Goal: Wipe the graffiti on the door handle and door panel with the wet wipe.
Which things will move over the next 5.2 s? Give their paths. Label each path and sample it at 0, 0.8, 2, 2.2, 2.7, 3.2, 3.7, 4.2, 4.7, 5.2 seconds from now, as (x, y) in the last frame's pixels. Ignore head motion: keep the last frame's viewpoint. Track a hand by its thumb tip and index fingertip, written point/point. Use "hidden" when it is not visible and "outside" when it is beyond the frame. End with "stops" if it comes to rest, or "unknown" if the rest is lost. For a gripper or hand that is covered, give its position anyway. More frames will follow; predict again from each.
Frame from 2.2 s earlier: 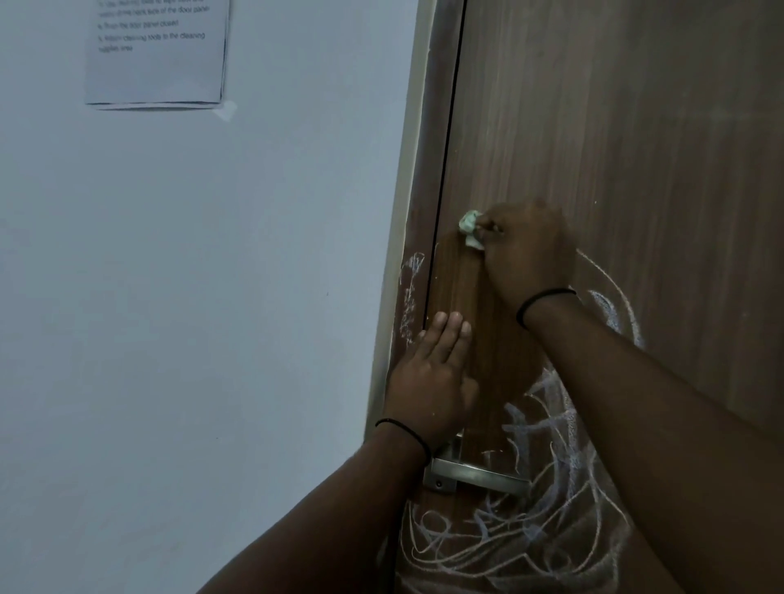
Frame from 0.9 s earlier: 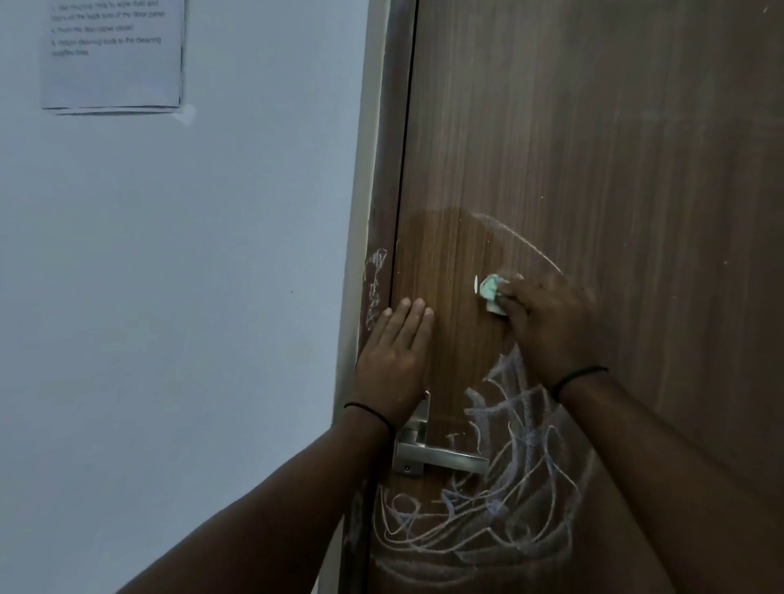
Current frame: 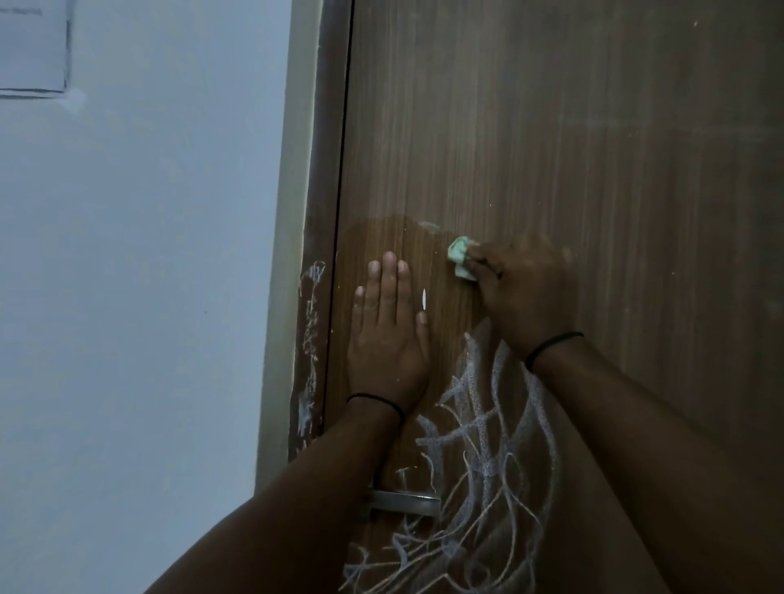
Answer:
crumpled light green wet wipe: (462, 257) (491, 285) (480, 315) (508, 251) (468, 222) (496, 314) (502, 345) (498, 339) (466, 376) (468, 402)
right hand: (473, 259)/(475, 254) (502, 293)/(508, 285) (493, 332)/(493, 312) (520, 263)/(517, 246) (461, 263)/(465, 213) (484, 355)/(495, 308) (488, 386)/(498, 336) (487, 382)/(496, 332) (459, 418)/(462, 367) (469, 446)/(467, 394)

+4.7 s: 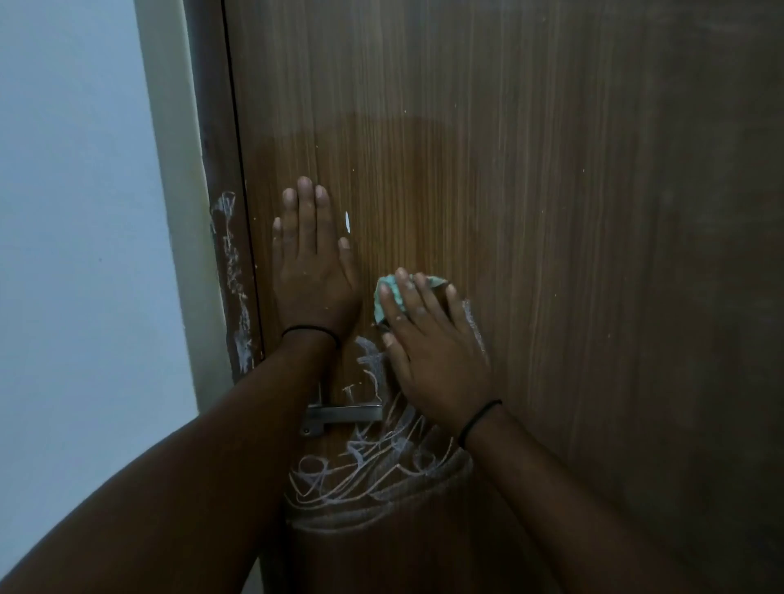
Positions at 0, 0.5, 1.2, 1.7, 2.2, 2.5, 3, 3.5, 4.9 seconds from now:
crumpled light green wet wipe: (397, 293) (402, 317) (466, 234) (472, 313) (435, 325) (463, 312) (375, 316) (369, 341) (421, 367)
left hand: (339, 238)/(312, 189) (339, 239)/(314, 191) (340, 239)/(313, 190) (339, 240)/(313, 191) (335, 263)/(316, 211) (335, 269)/(315, 219) (339, 271)/(323, 223) (328, 277)/(319, 230) (383, 315)/(319, 260)
right hand: (393, 333)/(393, 285) (405, 356)/(401, 310) (453, 269)/(465, 221) (459, 353)/(474, 306) (429, 367)/(434, 319) (451, 350)/(462, 302) (375, 355)/(371, 307) (375, 378)/(356, 341) (434, 376)/(434, 376)

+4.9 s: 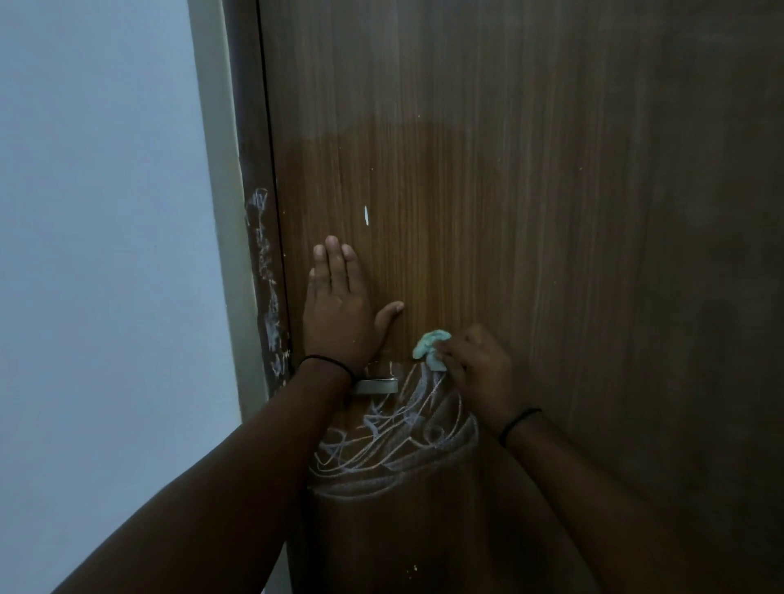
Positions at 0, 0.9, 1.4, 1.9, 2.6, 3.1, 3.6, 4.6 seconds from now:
crumpled light green wet wipe: (431, 347) (457, 372) (464, 371) (470, 375) (439, 394) (415, 371) (413, 355) (442, 345)
left hand: (397, 299)/(339, 250) (393, 301)/(339, 250) (393, 305)/(341, 252) (391, 307)/(341, 256) (390, 307)/(342, 259) (388, 308)/(341, 261) (386, 308)/(347, 263) (441, 348)/(433, 349)
right hand: (443, 354)/(443, 355) (465, 386)/(465, 382) (467, 378)/(469, 373) (474, 381)/(479, 377) (449, 404)/(451, 401) (424, 379)/(424, 373) (419, 360)/(426, 350) (477, 285)/(488, 241)

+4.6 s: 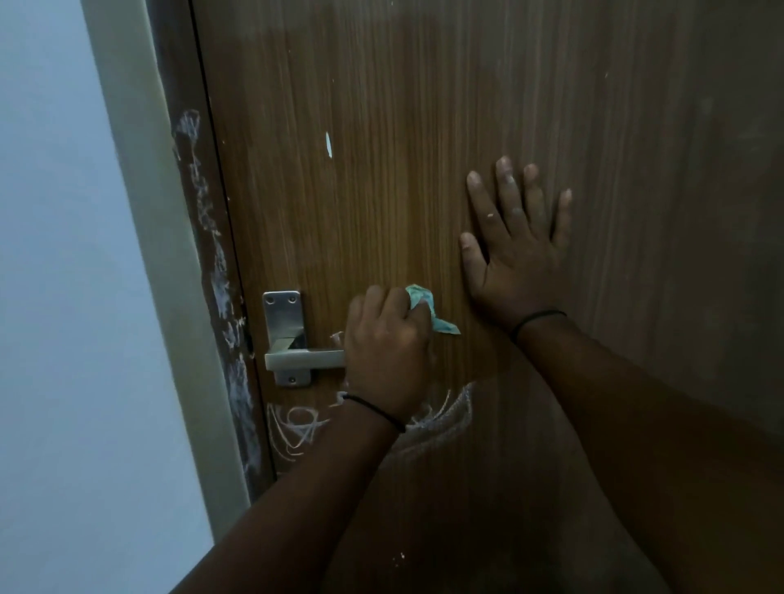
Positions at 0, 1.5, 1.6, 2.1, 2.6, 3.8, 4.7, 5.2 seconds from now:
crumpled light green wet wipe: (426, 307) (476, 391) (469, 398) (442, 364) (470, 393) (436, 407) (396, 367) (384, 352)
left hand: (425, 312)/(415, 313) (471, 399)/(469, 384) (462, 407)/(461, 389) (442, 378)/(435, 368) (465, 402)/(458, 399) (431, 415)/(424, 409) (398, 375)/(390, 372) (377, 363)/(372, 365)
right hand: (469, 234)/(483, 176) (479, 257)/(495, 205) stops

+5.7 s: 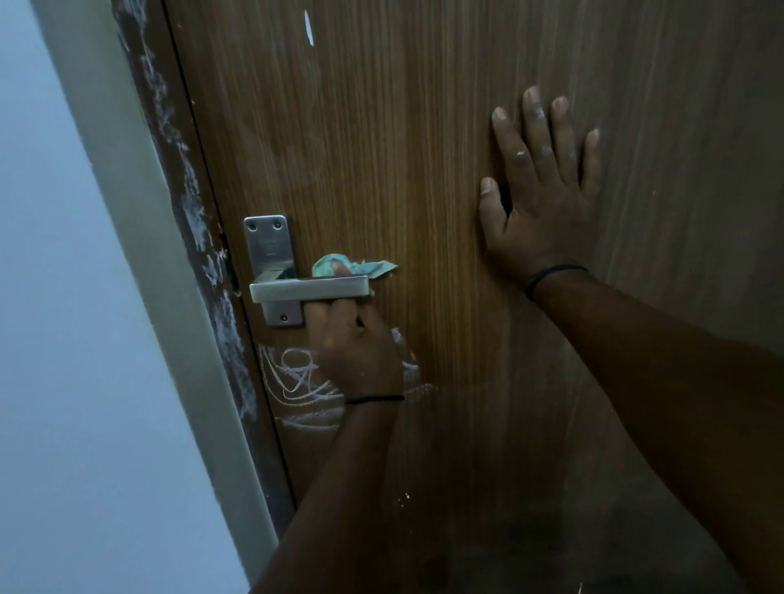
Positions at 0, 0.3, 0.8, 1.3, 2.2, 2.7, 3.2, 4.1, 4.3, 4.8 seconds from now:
crumpled light green wet wipe: (343, 267) (407, 281) (360, 262) (351, 273) (394, 340) (395, 338) (328, 331) (426, 381) (409, 373) (375, 349)
left hand: (354, 291)/(348, 285) (408, 303)/(404, 275) (376, 287)/(377, 286) (358, 309)/(364, 316) (394, 358)/(389, 336) (395, 355)/(390, 334) (335, 345)/(323, 326) (428, 398)/(424, 373) (408, 392)/(407, 367) (368, 367)/(369, 343)
right hand: (492, 175)/(512, 108) (490, 177)/(511, 108) (493, 178)/(513, 112) (494, 177)/(514, 111) (496, 187)/(515, 123) (491, 256)/(516, 201) (484, 280)/(512, 227) stops

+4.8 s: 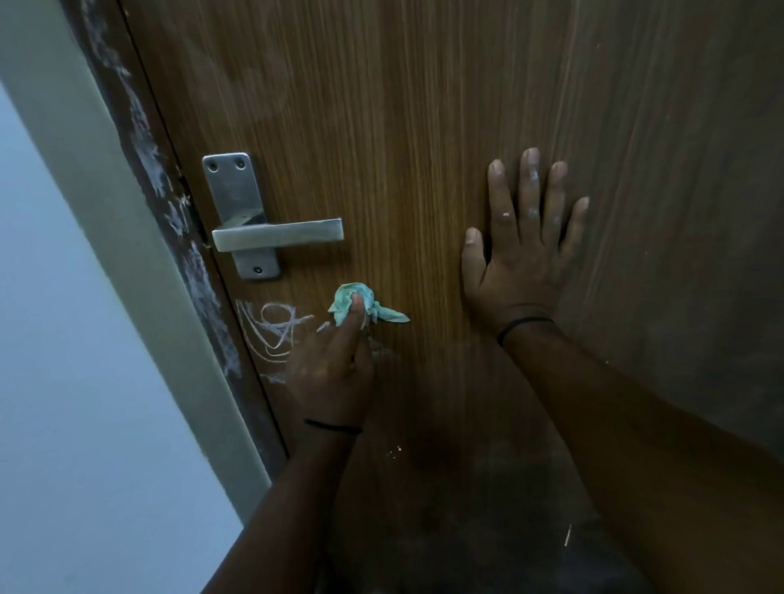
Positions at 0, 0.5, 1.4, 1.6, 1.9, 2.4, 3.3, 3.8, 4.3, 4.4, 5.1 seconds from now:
crumpled light green wet wipe: (359, 303) (383, 349) (353, 347) (353, 346) (370, 374) (324, 371) (341, 367) (298, 364) (307, 356) (281, 317) (269, 335)
left hand: (353, 322)/(353, 297) (382, 365)/(381, 341) (348, 365)/(348, 338) (347, 366)/(347, 339) (363, 387)/(363, 364) (320, 392)/(319, 364) (339, 386)/(336, 358) (304, 395)/(293, 359) (309, 375)/(297, 347) (285, 338)/(275, 312) (281, 361)/(266, 332)
right hand: (475, 227)/(505, 164) (454, 286)/(488, 237) (453, 288)/(488, 240) (454, 289)/(488, 241) (455, 290)/(489, 242) (455, 289)/(491, 239) (455, 288)/(490, 240) (376, 278)/(387, 218) (355, 268)/(366, 211) stops

